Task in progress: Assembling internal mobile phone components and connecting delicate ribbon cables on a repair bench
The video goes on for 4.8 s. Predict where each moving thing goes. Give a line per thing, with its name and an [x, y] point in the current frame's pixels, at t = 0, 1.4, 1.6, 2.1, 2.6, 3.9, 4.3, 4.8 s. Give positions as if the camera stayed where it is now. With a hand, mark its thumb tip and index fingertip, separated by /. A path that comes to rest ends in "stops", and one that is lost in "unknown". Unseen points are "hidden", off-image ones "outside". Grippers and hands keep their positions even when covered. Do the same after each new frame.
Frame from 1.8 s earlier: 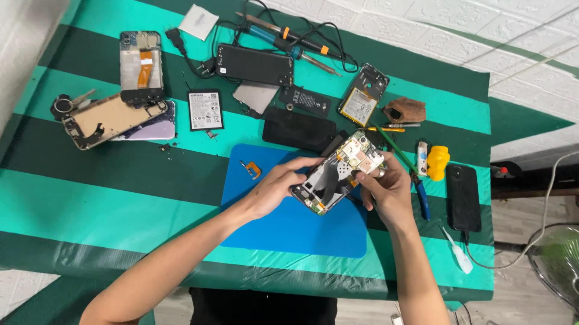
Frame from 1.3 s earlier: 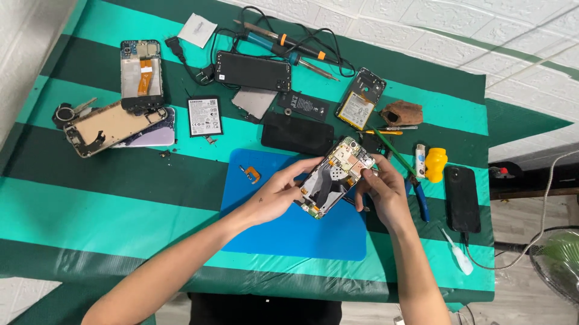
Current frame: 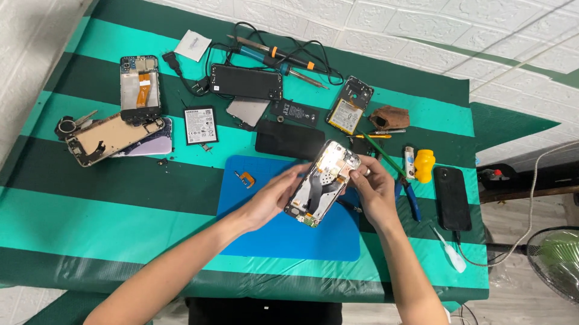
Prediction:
opened phone with exposed circuit board and black ribbon cables: [323, 183] [315, 192] [313, 190] [318, 191] stops
left hand: [299, 173]/[316, 162] [300, 172]/[330, 207] [303, 169]/[319, 184] [307, 182]/[320, 188] [303, 176]/[325, 187] stops
right hand: [351, 172]/[351, 155] [344, 180]/[348, 162] [335, 189]/[333, 174] [329, 194]/[331, 186] [329, 189]/[329, 177] [333, 192]/[332, 182] stops

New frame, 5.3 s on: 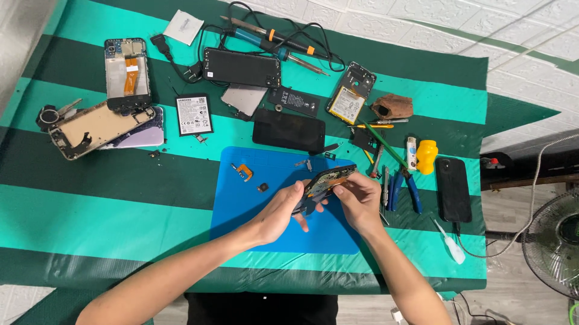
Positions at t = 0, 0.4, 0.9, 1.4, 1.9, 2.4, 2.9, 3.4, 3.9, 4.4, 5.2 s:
left hand: [304, 180]/[327, 189] [303, 187]/[323, 187] [302, 191]/[326, 189] [310, 192]/[314, 167] [316, 192]/[317, 174] [314, 193]/[317, 182] [312, 197]/[316, 187] [312, 192]/[325, 190] [313, 193]/[323, 185] stops
right hand: [332, 187]/[332, 180] [332, 184]/[333, 171] [331, 185]/[331, 167] [330, 191]/[343, 177] [319, 193]/[330, 179] [319, 196]/[326, 182] [320, 198]/[324, 187] [324, 195]/[321, 189] [318, 195]/[322, 183] [317, 196]/[320, 187] [321, 197]/[328, 182]

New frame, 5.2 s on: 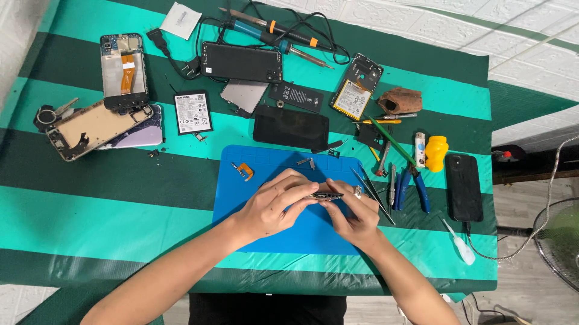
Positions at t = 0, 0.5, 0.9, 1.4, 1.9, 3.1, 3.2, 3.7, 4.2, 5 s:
opened phone with exposed circuit board and black ribbon cables: [324, 195] [324, 192] [325, 193] [324, 195] [324, 194] [326, 192] [325, 192] [325, 192] [325, 191] [311, 201]
left hand: [314, 196]/[321, 184] [315, 195]/[324, 180] [315, 195]/[326, 184] [316, 196]/[325, 183] [315, 195]/[326, 181] [314, 193]/[325, 179] [314, 193]/[325, 178] [316, 195]/[324, 180] [316, 194]/[325, 179] [317, 195]/[316, 150]

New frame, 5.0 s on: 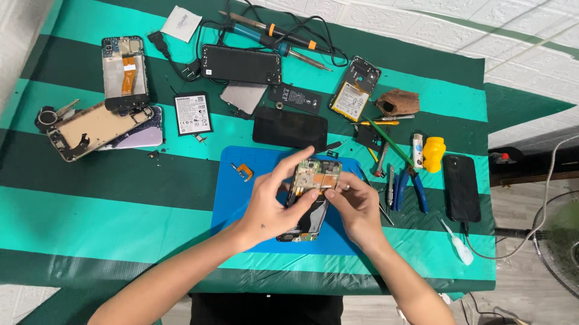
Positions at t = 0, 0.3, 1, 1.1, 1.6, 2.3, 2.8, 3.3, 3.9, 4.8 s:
opened phone with exposed circuit board and black ribbon cables: [310, 200] [309, 199] [309, 201] [309, 201] [306, 193] [330, 169] [314, 166] [311, 150] stops
left hand: [316, 194]/[314, 149] [305, 183]/[312, 143] [303, 189]/[305, 149] [303, 191]/[305, 150] [312, 195]/[309, 155] [317, 186]/[313, 163] [304, 170]/[306, 150] [310, 182]/[298, 138] [310, 192]/[298, 135] [308, 191]/[294, 138]
right hand: [326, 188]/[323, 180] [321, 186]/[318, 177] [318, 187]/[312, 174] [318, 188]/[312, 176] [321, 194]/[322, 194] [346, 164]/[350, 168] [328, 175]/[327, 153] [312, 193]/[314, 176] [321, 185]/[324, 164] [314, 190]/[318, 172]

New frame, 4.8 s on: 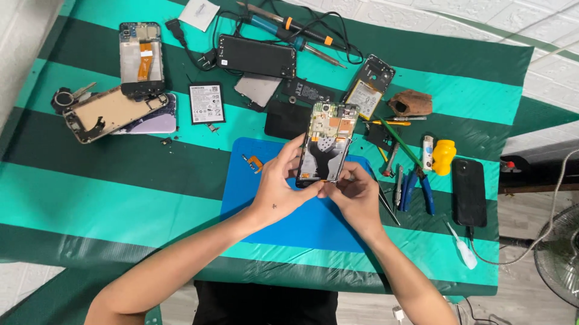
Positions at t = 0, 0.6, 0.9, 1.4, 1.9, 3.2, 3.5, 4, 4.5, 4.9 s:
opened phone with exposed circuit board and black ribbon cables: [327, 145] [321, 137] [311, 127] [212, 68] [259, 90] [312, 151] [322, 177] [322, 175] [321, 180] [324, 183]
small black square phone component: hidden hidden hidden [271, 180] [273, 184] [339, 182] [346, 175] [345, 173] [338, 178] [330, 179]
left hand: [318, 186]/[308, 132] [319, 181]/[305, 121] [315, 171]/[290, 115] [231, 109]/[190, 62] [262, 134]/[242, 76] [306, 166]/[307, 136] [317, 174]/[319, 156] [321, 178]/[323, 153] [322, 177]/[325, 158] [320, 184]/[325, 164]
right hand: [323, 186]/[328, 168] [334, 185]/[333, 161] [353, 170]/[345, 153] [339, 180]/[318, 177] [284, 202]/[273, 191] [345, 179]/[338, 177] [349, 174]/[345, 173] [347, 173]/[345, 168] [341, 176]/[338, 174] [332, 179]/[335, 174]

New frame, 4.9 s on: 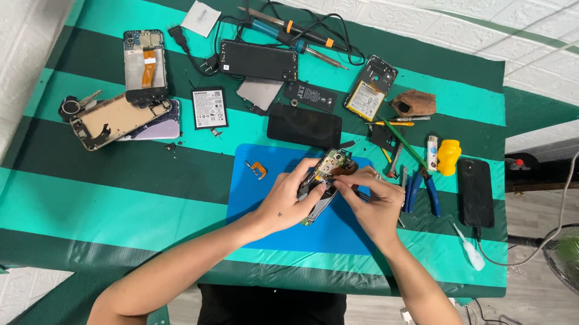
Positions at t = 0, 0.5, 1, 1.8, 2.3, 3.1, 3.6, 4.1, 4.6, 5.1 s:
left hand: [322, 186]/[327, 166] [322, 185]/[324, 172] [319, 189]/[321, 187] [325, 194]/[324, 190] [327, 196]/[327, 193] [326, 191]/[325, 185] [328, 191]/[329, 186] [320, 182]/[321, 176] [326, 187]/[329, 180] [329, 191]/[334, 179]
right hand: [334, 181]/[337, 176] [333, 181]/[335, 178] [331, 190]/[366, 163] [328, 199]/[340, 179] [325, 194]/[341, 177] [331, 197]/[337, 176] [329, 193]/[339, 170] [335, 191]/[341, 190] stops

